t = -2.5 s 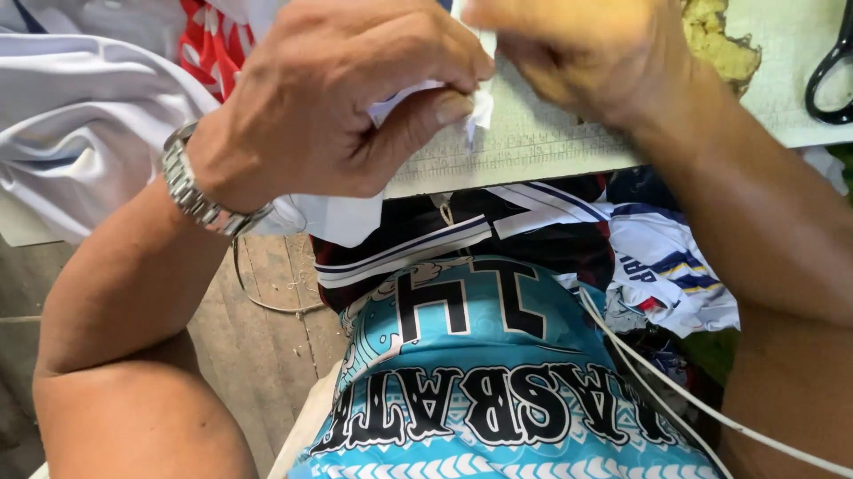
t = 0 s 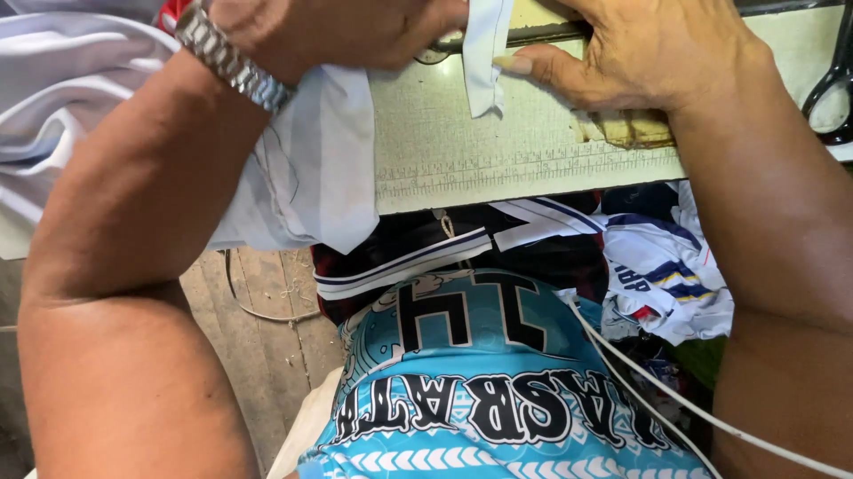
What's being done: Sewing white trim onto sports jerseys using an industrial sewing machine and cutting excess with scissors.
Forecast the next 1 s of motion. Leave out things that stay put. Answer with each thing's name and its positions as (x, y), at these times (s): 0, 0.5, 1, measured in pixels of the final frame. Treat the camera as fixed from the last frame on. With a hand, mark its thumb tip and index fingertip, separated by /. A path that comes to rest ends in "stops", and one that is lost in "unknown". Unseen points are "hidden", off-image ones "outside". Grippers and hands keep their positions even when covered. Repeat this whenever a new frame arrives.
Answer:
white trim strip: (485, 60) (476, 44) (511, 37)
white sports jersey with red and navy print: (120, 87) (140, 72) (160, 63)
left hand: (469, 28)/(485, 3) (467, 8)/(473, 2) (484, 14)/(480, 19)

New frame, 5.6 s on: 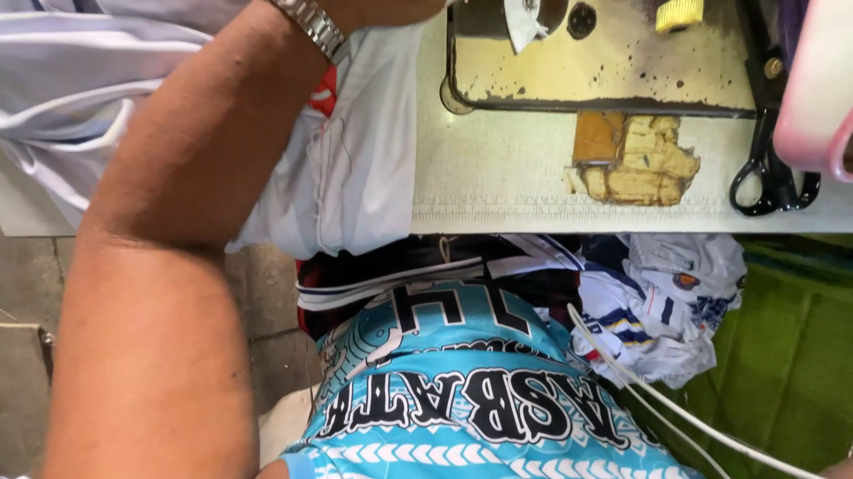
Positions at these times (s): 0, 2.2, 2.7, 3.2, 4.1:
black scissors: (769, 113) (574, 256) (513, 177) (549, 223) (751, 160)
white trim strip: (524, 24) hidden hidden (475, 35) (473, 20)
white sports jersey with red and navy print: hidden hidden hidden (280, 103) (261, 98)

